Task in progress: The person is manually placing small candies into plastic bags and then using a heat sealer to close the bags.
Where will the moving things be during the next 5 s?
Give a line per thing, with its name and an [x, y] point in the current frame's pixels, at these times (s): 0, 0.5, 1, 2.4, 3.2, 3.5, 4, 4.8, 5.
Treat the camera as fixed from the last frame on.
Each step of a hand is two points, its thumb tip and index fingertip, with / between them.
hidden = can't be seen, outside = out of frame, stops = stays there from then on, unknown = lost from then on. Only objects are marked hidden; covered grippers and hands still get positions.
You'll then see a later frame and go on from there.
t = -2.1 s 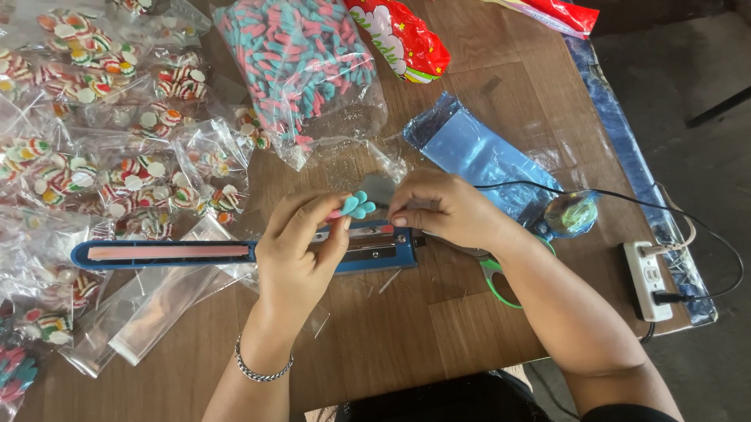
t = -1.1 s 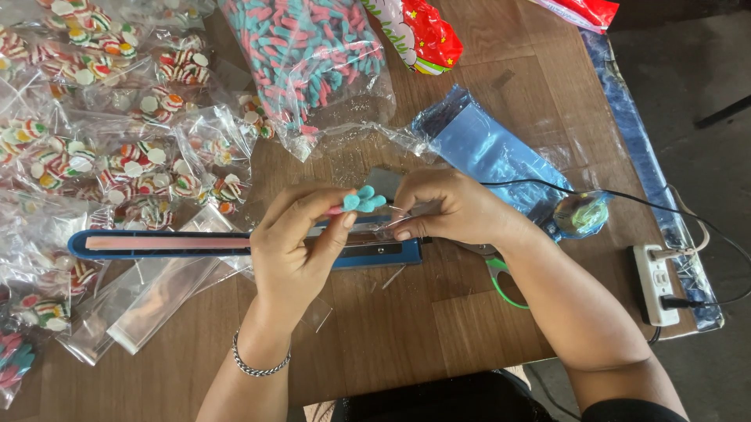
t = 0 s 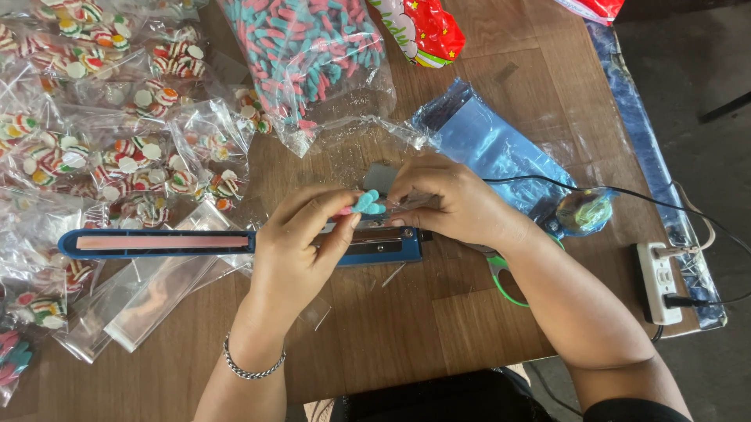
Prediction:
bunch of pink and blue gummy candies: [365, 205] [374, 216] [373, 220] [359, 211] [346, 198] [344, 201] [343, 195] [338, 192] [333, 189]
small clear plastic bag: [400, 206] [402, 205] [399, 210] [380, 210] [376, 211] [382, 204] [375, 206] stops
left hand: [352, 213]/[359, 198] [362, 221]/[372, 209] [358, 224]/[372, 209] [347, 207]/[351, 195] [333, 189]/[330, 181] [333, 189]/[329, 180] [334, 185]/[325, 176] [330, 183]/[322, 175] [324, 178]/[317, 172]
right hand: [383, 219]/[385, 205] [384, 219]/[383, 206] [384, 226]/[380, 216] [374, 220]/[368, 216] [376, 209]/[371, 208] [376, 216]/[376, 206] [373, 217]/[371, 205] stops

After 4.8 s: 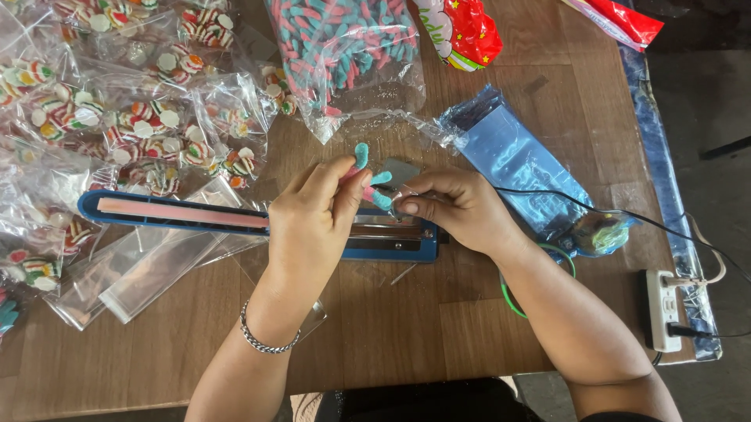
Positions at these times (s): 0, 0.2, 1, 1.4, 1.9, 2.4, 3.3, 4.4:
bunch of pink and blue gummy candies: [370, 185] [365, 182] [388, 194] [389, 192] [389, 197] [392, 199] [404, 188] [393, 175]
small clear plastic bag: [399, 203] [398, 206] [402, 206] [405, 201] [407, 204] [408, 204] [421, 203] [411, 193]
left hand: [363, 175]/[355, 166] [358, 169]/[351, 162] [383, 189]/[377, 174] [384, 187]/[379, 176] [378, 189]/[374, 173] [389, 190]/[382, 179] [398, 192]/[390, 183] [389, 166]/[378, 157]
right hand: [403, 205]/[396, 198] [401, 209]/[396, 200] [397, 215]/[393, 199] [402, 206]/[397, 190] [406, 205]/[398, 196] [406, 216]/[394, 196] [396, 212]/[404, 166] [408, 213]/[408, 169]

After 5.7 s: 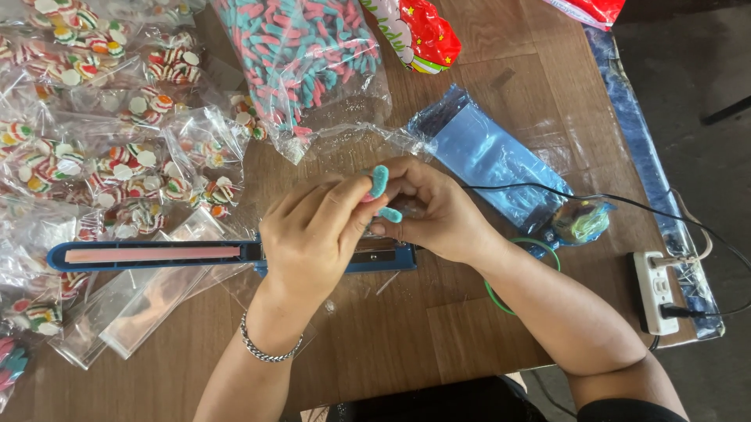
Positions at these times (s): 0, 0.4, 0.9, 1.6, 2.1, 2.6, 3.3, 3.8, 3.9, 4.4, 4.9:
bunch of pink and blue gummy candies: [380, 199] [356, 204] [370, 207] [394, 211] [369, 220] [371, 215] [368, 218] [386, 217] [389, 216] [382, 215] [389, 219]
left hand: [380, 193]/[366, 187] [356, 201]/[337, 195] [359, 198]/[349, 203] [388, 203]/[375, 214] [334, 225]/[344, 206] [351, 212]/[357, 212] [339, 208]/[361, 209] [361, 212]/[381, 208] [366, 212]/[380, 205] [372, 212]/[374, 191] [373, 215]/[375, 215]

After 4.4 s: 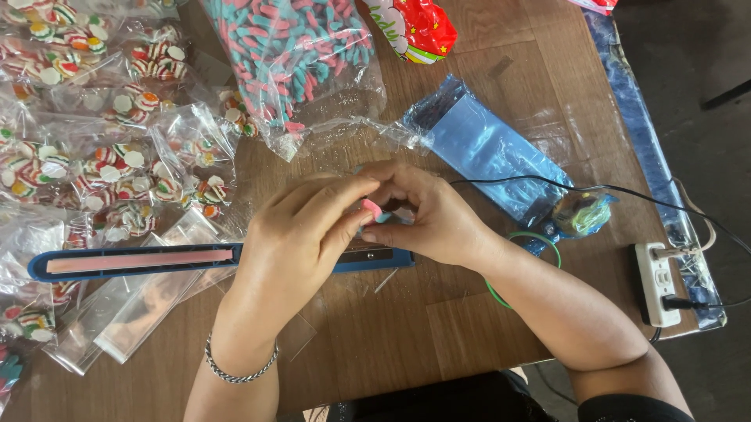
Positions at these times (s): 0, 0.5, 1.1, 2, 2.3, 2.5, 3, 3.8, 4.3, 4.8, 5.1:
bunch of pink and blue gummy candies: [378, 212] [385, 216] [374, 198] [373, 197] [374, 196] [374, 195] [376, 197] [370, 205] [363, 205] [363, 214] [361, 214]
small clear plastic bag: [394, 215] [396, 215] [377, 209] [375, 204] [375, 203] [376, 202] [375, 202] [375, 214] [367, 211] [365, 217] [363, 217]
left hand: [367, 210]/[368, 188] [367, 212]/[370, 213] [380, 247]/[361, 190] [355, 187]/[350, 185] [354, 191]/[356, 188] [358, 192]/[361, 190] [361, 194]/[357, 190] [359, 218]/[355, 212] [349, 214]/[349, 203] [334, 215]/[345, 211] [337, 221]/[346, 217]
right hand: [364, 234]/[357, 184] [360, 234]/[351, 180] [372, 221]/[365, 158] [368, 218]/[366, 147] [369, 217]/[364, 148] [371, 214]/[367, 146] [371, 213]/[365, 144] [372, 225]/[362, 147] [371, 226]/[357, 216] [366, 236]/[356, 221] [363, 239]/[351, 225]

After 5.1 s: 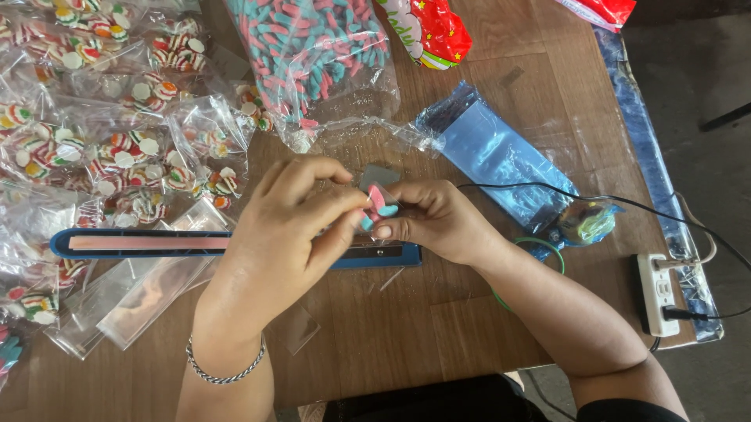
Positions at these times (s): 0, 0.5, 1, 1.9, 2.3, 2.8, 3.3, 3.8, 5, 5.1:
bunch of pink and blue gummy candies: [377, 207] [376, 216] [386, 226] [378, 217] [382, 207] [385, 207] [379, 203] [379, 210] [383, 232] [389, 238]
left hand: [354, 213]/[364, 209] [367, 209]/[376, 202] [375, 224]/[378, 201] [354, 208]/[360, 192] [369, 210]/[364, 202] [377, 210]/[368, 197] [365, 212]/[364, 195] [370, 223]/[372, 218] [359, 205]/[370, 203] [360, 200]/[360, 199]
right hand: [376, 233]/[364, 219] [379, 235]/[360, 216] [386, 210]/[384, 234] [374, 240]/[355, 214] [376, 232]/[358, 199] [378, 227]/[364, 190] [381, 216]/[362, 175] [380, 218]/[363, 169] [392, 238]/[362, 224] [401, 244]/[361, 216]

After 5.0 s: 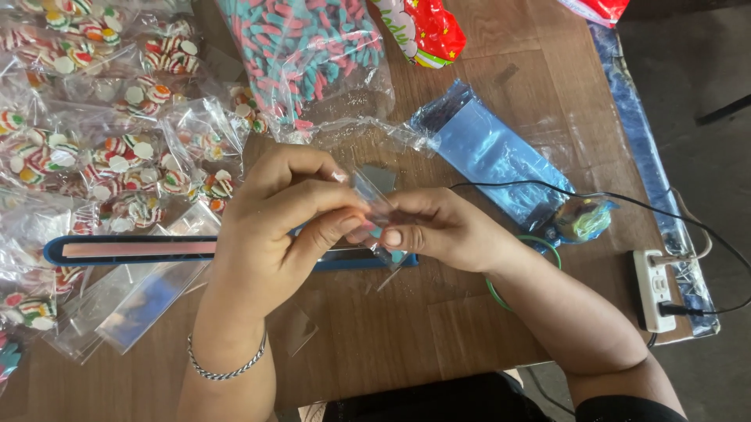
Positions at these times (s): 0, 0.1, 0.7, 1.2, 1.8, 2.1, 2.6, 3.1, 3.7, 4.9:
bunch of pink and blue gummy candies: [375, 233] [381, 239] [378, 247] [367, 259] [360, 267] [363, 266] [355, 274] [337, 274] [346, 289] [385, 220]
small clear plastic bag: [373, 216] [372, 215] [331, 189] [327, 226] [323, 219] [304, 212] [298, 218] [299, 230] [275, 231] [366, 147]
left hand: [350, 207]/[361, 204] [350, 202]/[350, 201] [278, 147]/[273, 147] [279, 205]/[286, 196] [275, 185]/[273, 183] [226, 181]/[230, 185] [231, 188]/[234, 194] [205, 204]/[213, 203] [170, 203]/[187, 198] [345, 231]/[330, 182]
right hand: [386, 239]/[356, 225] [394, 245]/[354, 217] [379, 289]/[364, 261] [371, 276]/[368, 268] [364, 291]/[348, 258] [373, 255]/[357, 240] [368, 287]/[351, 266] [375, 266]/[345, 256] [379, 273]/[379, 265] [384, 234]/[368, 223]

